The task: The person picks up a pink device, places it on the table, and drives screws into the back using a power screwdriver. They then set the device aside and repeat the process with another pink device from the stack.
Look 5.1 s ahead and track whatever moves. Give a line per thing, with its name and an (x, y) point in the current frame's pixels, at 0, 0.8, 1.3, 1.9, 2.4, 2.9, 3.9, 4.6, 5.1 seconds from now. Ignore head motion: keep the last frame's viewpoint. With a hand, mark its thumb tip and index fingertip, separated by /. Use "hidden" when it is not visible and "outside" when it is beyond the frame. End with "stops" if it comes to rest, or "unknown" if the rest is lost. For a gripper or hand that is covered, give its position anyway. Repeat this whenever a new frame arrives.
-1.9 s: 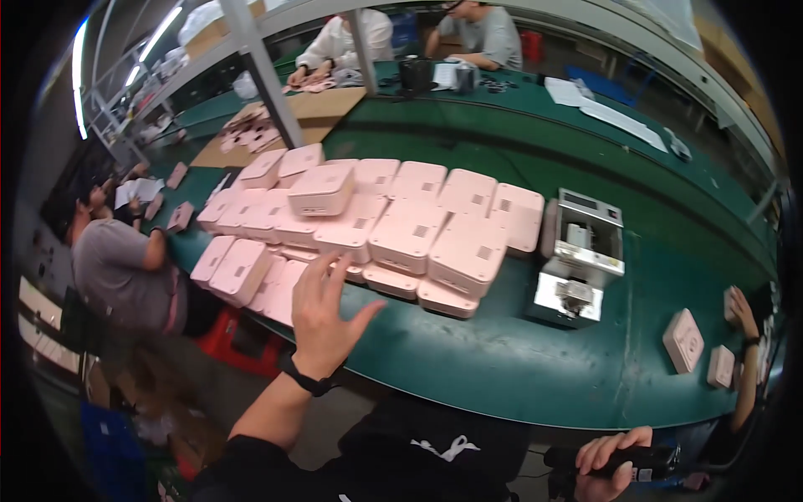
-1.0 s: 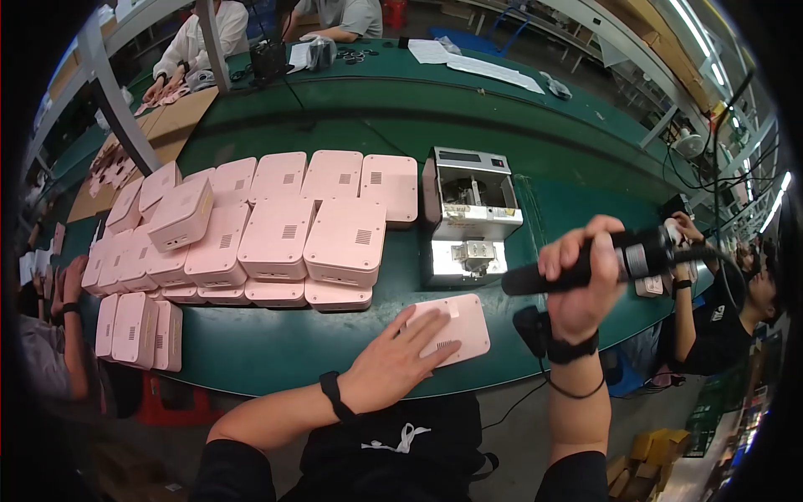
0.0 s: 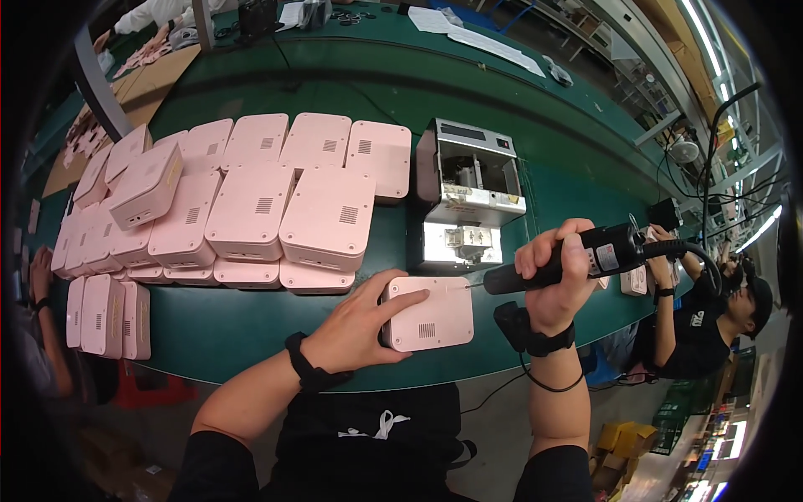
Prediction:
black power screwdriver: (567, 260) (578, 240) (571, 251) (568, 249) (568, 251) (523, 245) (596, 313) (571, 344) (582, 319)
pink square device: (430, 314) (452, 312) (451, 312) (449, 311) (449, 311) (442, 311) (450, 310) stops
left hand: (405, 353)/(427, 295) (422, 348)/(447, 294) unknown
right hand: (571, 235)/(563, 231) (577, 204)/(567, 201) (575, 222)/(563, 215) (576, 220)/(563, 216) (575, 219)/(561, 211) (507, 226)/(501, 212) (617, 286)/(594, 270) (582, 341)/(568, 313) (596, 306)/(578, 281)

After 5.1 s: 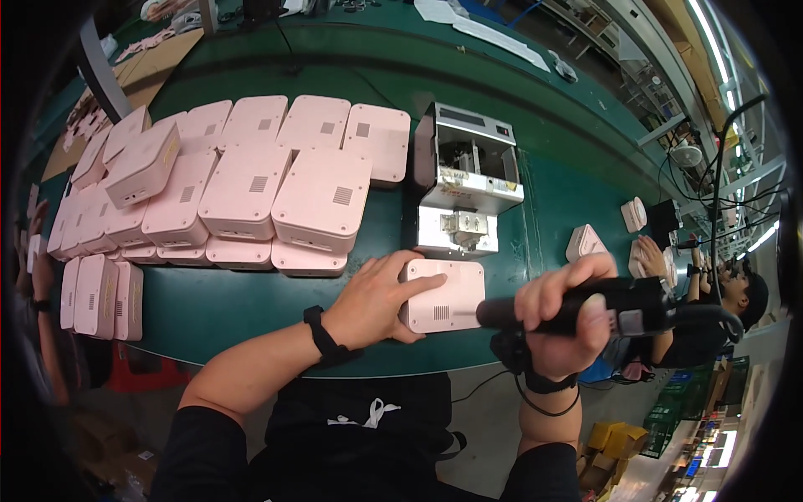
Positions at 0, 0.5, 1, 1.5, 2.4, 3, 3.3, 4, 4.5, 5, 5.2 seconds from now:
black power screwdriver: (580, 310) (588, 260) (599, 317) (591, 310) (603, 327) (595, 328) (593, 328) (569, 299) (607, 287) (579, 204) (566, 227)
pink square device: (444, 295) (444, 300) (445, 297) (451, 299) (450, 292) (455, 297) (455, 298) (454, 303) (456, 307) (443, 300) (441, 299)
left hand: (415, 332)/(443, 281) (414, 334)/(441, 283) (411, 331)/(438, 281) (416, 339)/(448, 285) (451, 335)/(484, 312) (442, 337)/(475, 289) (440, 338)/(468, 289) (423, 343)/(447, 293) (422, 337)/(446, 275) (406, 342)/(434, 276) (408, 342)/(434, 276)
right hand: (595, 296)/(577, 271) (602, 227)/(586, 222) (626, 299)/(607, 286) (614, 291)/(597, 279) (623, 316)/(608, 296) (614, 319)/(602, 298) (611, 319)/(598, 300) (536, 299)/(545, 287) (619, 259)/(610, 255) (592, 163)/(577, 167) (577, 187)/(562, 192)

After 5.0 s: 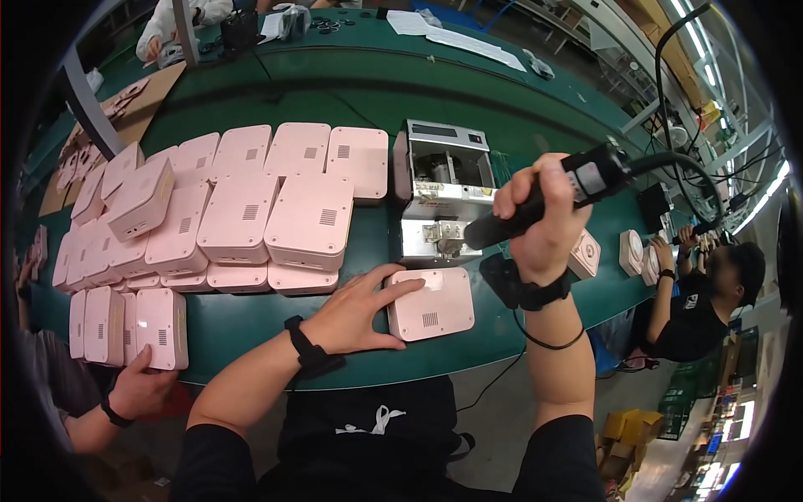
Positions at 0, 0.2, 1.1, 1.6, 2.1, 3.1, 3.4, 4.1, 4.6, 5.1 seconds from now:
black power screwdriver: (548, 198) (538, 222) (527, 292) (491, 327) (506, 306) (596, 392) (561, 357) (593, 322) (539, 200) (559, 248)
pink square device: (432, 304) (430, 303) (429, 297) (432, 298) (426, 296) (553, 264) (553, 264) (553, 264) hidden hidden
pink square device: (310, 220) (310, 220) (310, 220) (310, 220) (310, 220) (310, 220) (318, 220) (432, 315) (421, 314) (422, 311)
left hand: (402, 347)/(423, 282) (405, 347)/(423, 282) (413, 336)/(433, 281) (414, 337)/(433, 283) (410, 335)/(427, 281) (420, 292)/(404, 234) (334, 265)/(327, 210) (396, 361)/(428, 321) (398, 358)/(418, 304) (401, 355)/(419, 301)
right hand: (556, 157)/(543, 163) (544, 182)/(531, 188) (566, 261)/(531, 246) (506, 331)/(496, 293) (546, 308)/(518, 277) (631, 383)/(614, 370) (596, 347)/(572, 334) (625, 304)/(607, 289) (542, 167)/(532, 170) (570, 220)/(556, 214)

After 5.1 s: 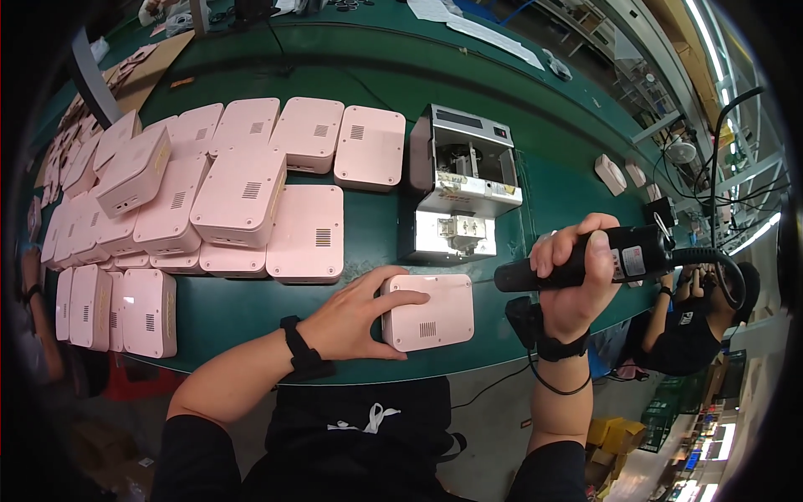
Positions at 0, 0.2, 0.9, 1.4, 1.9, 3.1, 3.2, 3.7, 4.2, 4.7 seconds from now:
black power screwdriver: (583, 261) (568, 255) (582, 232) (571, 259) (547, 256) (508, 271) (504, 272) (577, 259) (577, 252) (574, 312)
right hand: (599, 234)/(583, 225) (575, 231)/(564, 223) (593, 197)/(579, 191) (591, 231)/(569, 221) (556, 232)/(540, 222) (511, 262)/(496, 232) (501, 265)/(491, 233) (592, 230)/(566, 213) (602, 219)/(579, 215) (602, 295)/(581, 282)

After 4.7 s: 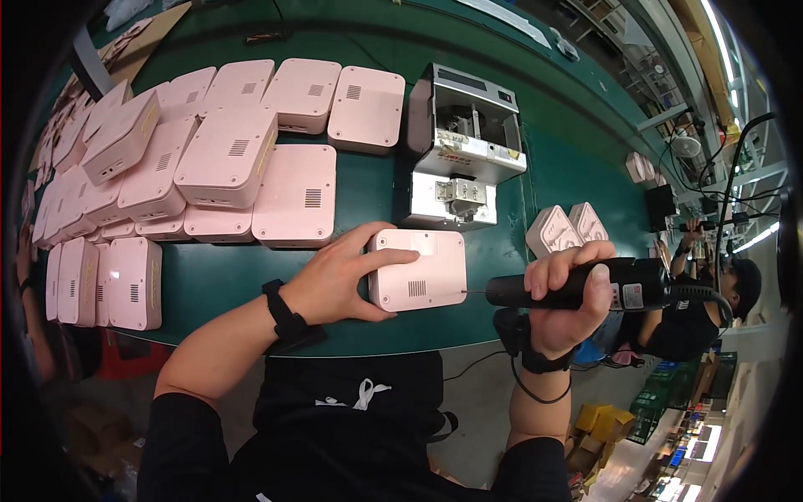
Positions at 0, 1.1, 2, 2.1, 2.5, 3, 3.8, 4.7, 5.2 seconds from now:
black power screwdriver: (580, 286) (583, 276) (604, 228) (597, 206) (559, 317) (492, 340) (604, 413) (550, 261) (563, 272)
pink square device: hidden (414, 269) (419, 274) (420, 276) (413, 270) (413, 272) (506, 291) (616, 247) (616, 247)
pink square device: (296, 195) (296, 195) (296, 195) (296, 195) (296, 195) (296, 195) (296, 195) (296, 195) (326, 218)
right hand: (610, 269)/(587, 255) (619, 251)/(590, 231) (647, 201)/(618, 180) (628, 172)/(602, 157) (633, 319)/(584, 267) (527, 360)/(505, 296) (628, 443)/(612, 399) (537, 256)/(543, 242) (545, 259)/(552, 258)

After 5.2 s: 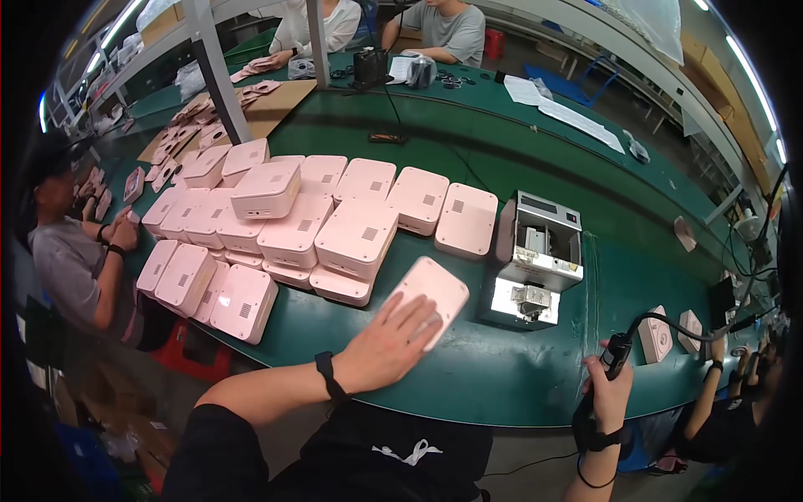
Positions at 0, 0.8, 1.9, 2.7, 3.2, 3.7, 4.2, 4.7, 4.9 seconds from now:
black power screwdriver: (609, 368) (605, 279) (614, 324) (591, 311) (596, 316) (581, 315) (618, 290) (599, 311) (580, 310)
pink square device: (424, 301) (478, 369) (479, 360) (481, 361) (482, 361) (497, 361) (512, 361) stops
left hand: (421, 355)/(435, 319) (453, 401)/(492, 364) (455, 393)/(491, 345) stops
right hand: (594, 356)/(601, 355) (613, 249)/(605, 249) (626, 302)/(614, 298) (607, 288)/(590, 283) (617, 294)/(598, 285) (590, 297)/(579, 292) (634, 259)/(621, 257) (615, 285)/(600, 280) (585, 290)/(577, 285)

